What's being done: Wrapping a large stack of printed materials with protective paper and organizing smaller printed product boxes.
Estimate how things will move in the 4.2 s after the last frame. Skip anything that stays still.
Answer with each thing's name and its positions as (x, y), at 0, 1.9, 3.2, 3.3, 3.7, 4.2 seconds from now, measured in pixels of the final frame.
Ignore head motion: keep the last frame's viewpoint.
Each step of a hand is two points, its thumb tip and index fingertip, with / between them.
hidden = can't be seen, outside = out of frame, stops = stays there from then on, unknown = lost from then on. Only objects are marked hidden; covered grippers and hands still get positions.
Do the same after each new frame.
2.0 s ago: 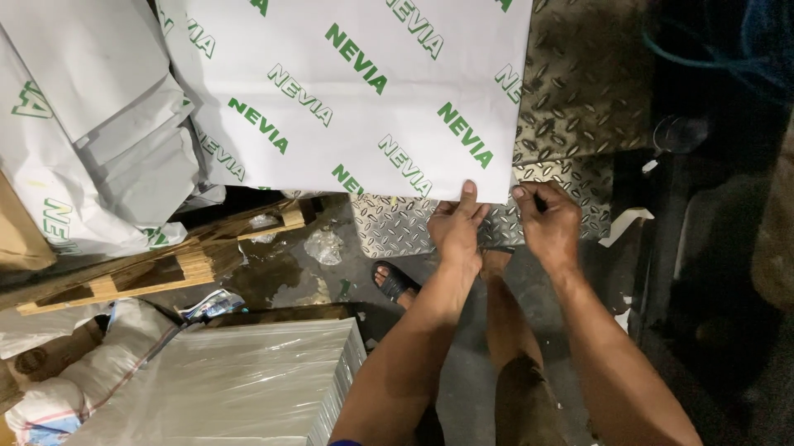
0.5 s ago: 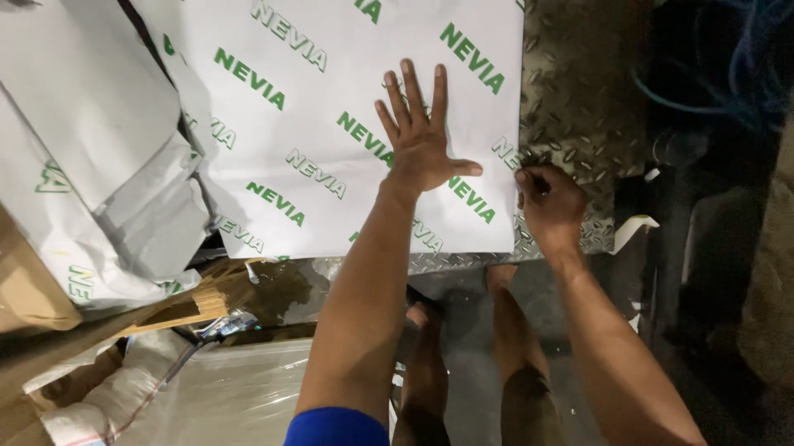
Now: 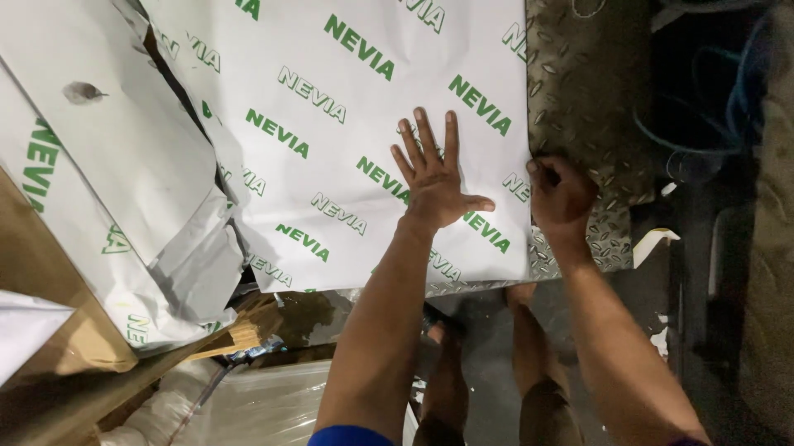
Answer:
white NEVIA wrapping paper sheet: (360, 136) (362, 93) (438, 149) (446, 140) (432, 145) (421, 146)
small flat metal blade: hidden hidden hidden hidden (653, 102) (456, 298)
left hand: (494, 211)/(446, 114) (503, 204)/(457, 112) (397, 283)/(393, 276) (411, 275)/(405, 270) (464, 262)/(458, 260) (434, 256)/(427, 258)
right hand: (531, 164)/(539, 165) outside (646, 96)/(624, 86) (651, 99)/(642, 87) (643, 134)/(655, 122) (463, 318)/(464, 308)

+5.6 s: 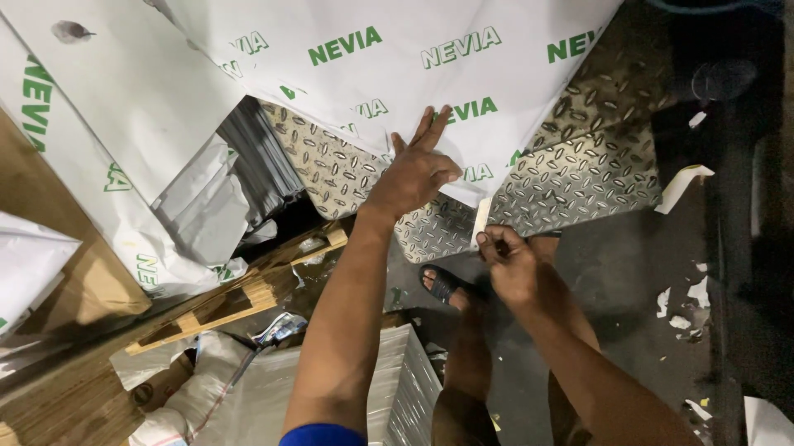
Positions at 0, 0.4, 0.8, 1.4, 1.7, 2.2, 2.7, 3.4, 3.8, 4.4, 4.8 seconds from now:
small flat metal blade: (481, 221) (462, 227) (461, 221) (470, 219) (470, 219) (490, 222) (475, 222) (494, 191) (508, 169) hidden hidden
left hand: (454, 188)/(459, 182) (456, 184)/(451, 186) (458, 188)/(450, 190) (446, 182)/(463, 121) (448, 181)/(463, 118) (454, 204)/(477, 137) (459, 187)/(457, 187) stops
right hand: (479, 240)/(480, 236) (463, 242)/(463, 237) (462, 233)/(462, 229) (470, 221)/(472, 219) (473, 213)/(476, 212) (497, 237)/(496, 233) (485, 239)/(482, 233) (497, 187)/(497, 183) (509, 166)/(511, 160) (558, 81)/(563, 82) outside

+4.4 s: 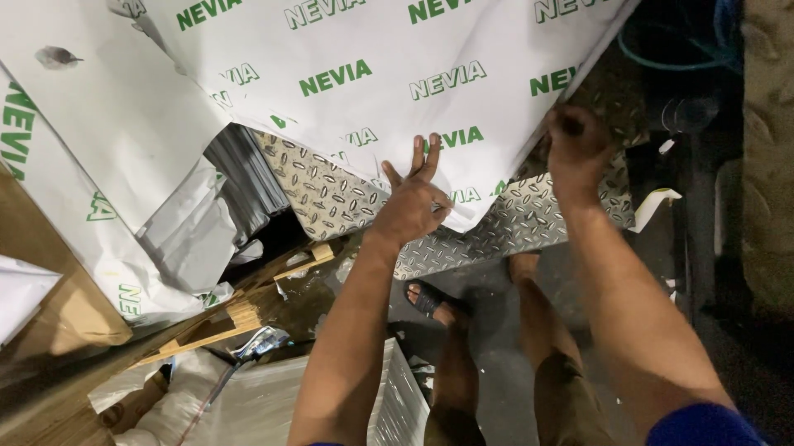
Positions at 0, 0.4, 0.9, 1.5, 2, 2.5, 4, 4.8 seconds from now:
white NEVIA wrapping paper sheet: (399, 89) (399, 90) (403, 102) (398, 120) (395, 119) (404, 113) (401, 99) (405, 106)
small flat metal blade: hidden hidden hidden hidden hidden hidden (486, 253) (498, 264)
left hand: (446, 216)/(446, 215) (446, 216)/(447, 216) (412, 201)/(456, 179) (388, 245)/(433, 223) (389, 244)/(434, 222) (415, 236)/(434, 201) (447, 213)/(497, 190) (484, 229)/(433, 216)
right hand: (547, 114)/(551, 115) (622, 18)/(615, 28) outside/(632, 10) (636, 54)/(628, 63) (649, 40)/(642, 45) (654, 85)/(662, 80) (493, 250)/(495, 249) (502, 260)/(502, 255)

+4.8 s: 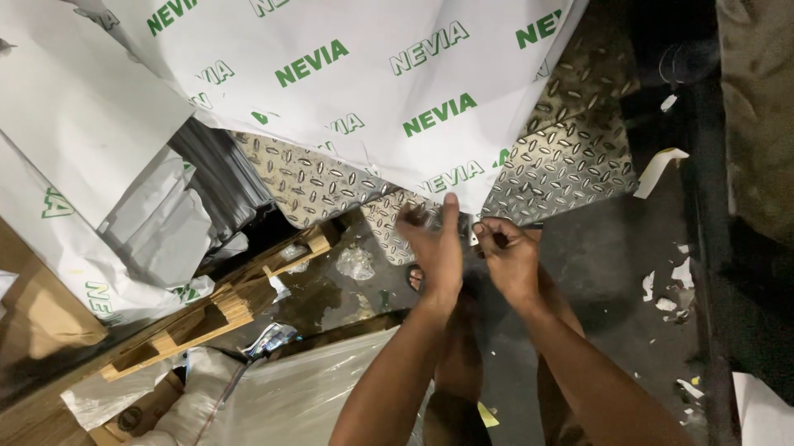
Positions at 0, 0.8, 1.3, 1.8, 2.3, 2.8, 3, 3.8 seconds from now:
white NEVIA wrapping paper sheet: (360, 72) (356, 75) (358, 78) (360, 78) (359, 90) (363, 85) (361, 82) (355, 91)
small flat metal blade: (475, 232) (481, 229) (479, 231) (489, 210) (499, 202) (504, 198) (507, 189) hidden
left hand: (453, 195)/(403, 187) (460, 198)/(457, 202) (455, 192)/(455, 197) (444, 186)/(457, 190) (437, 203)/(446, 205) (488, 134)/(404, 87) (480, 138)/(401, 88) (473, 145)/(394, 95)
right hand: (479, 227)/(479, 223) (489, 222)/(489, 218) (487, 225)/(486, 223) (494, 204)/(492, 201) (502, 194)/(501, 192) (512, 189)/(512, 184) (514, 185)/(513, 181) (580, 64)/(582, 67)

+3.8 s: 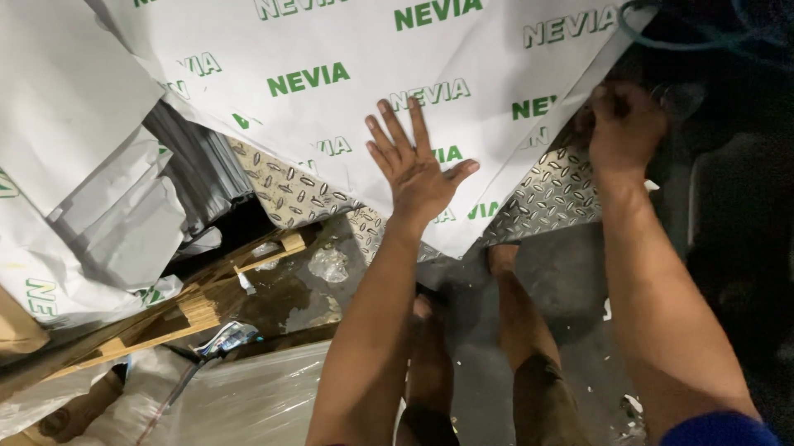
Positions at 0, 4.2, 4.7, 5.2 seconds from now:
white NEVIA wrapping paper sheet: (366, 89) (289, 71) (294, 79) (341, 38)
left hand: (482, 160)/(407, 99) (462, 251)/(452, 221) (349, 402)/(313, 360) outside

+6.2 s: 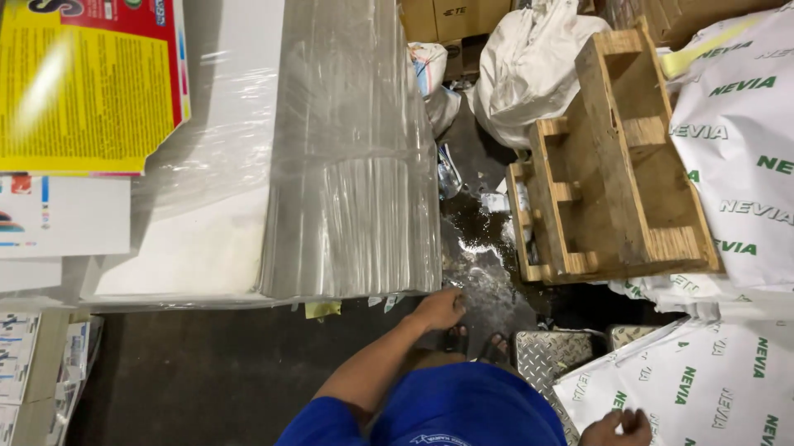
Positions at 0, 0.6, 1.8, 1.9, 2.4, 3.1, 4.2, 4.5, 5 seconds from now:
left hand: (465, 313)/(466, 303) (447, 264)/(427, 259) (442, 26)/(441, 43) (440, 13)/(439, 27) outside/(411, 4) outside outside outside outside
right hand: (606, 425)/(627, 419) (596, 177)/(608, 155) outside outside outside outside outside outside outside

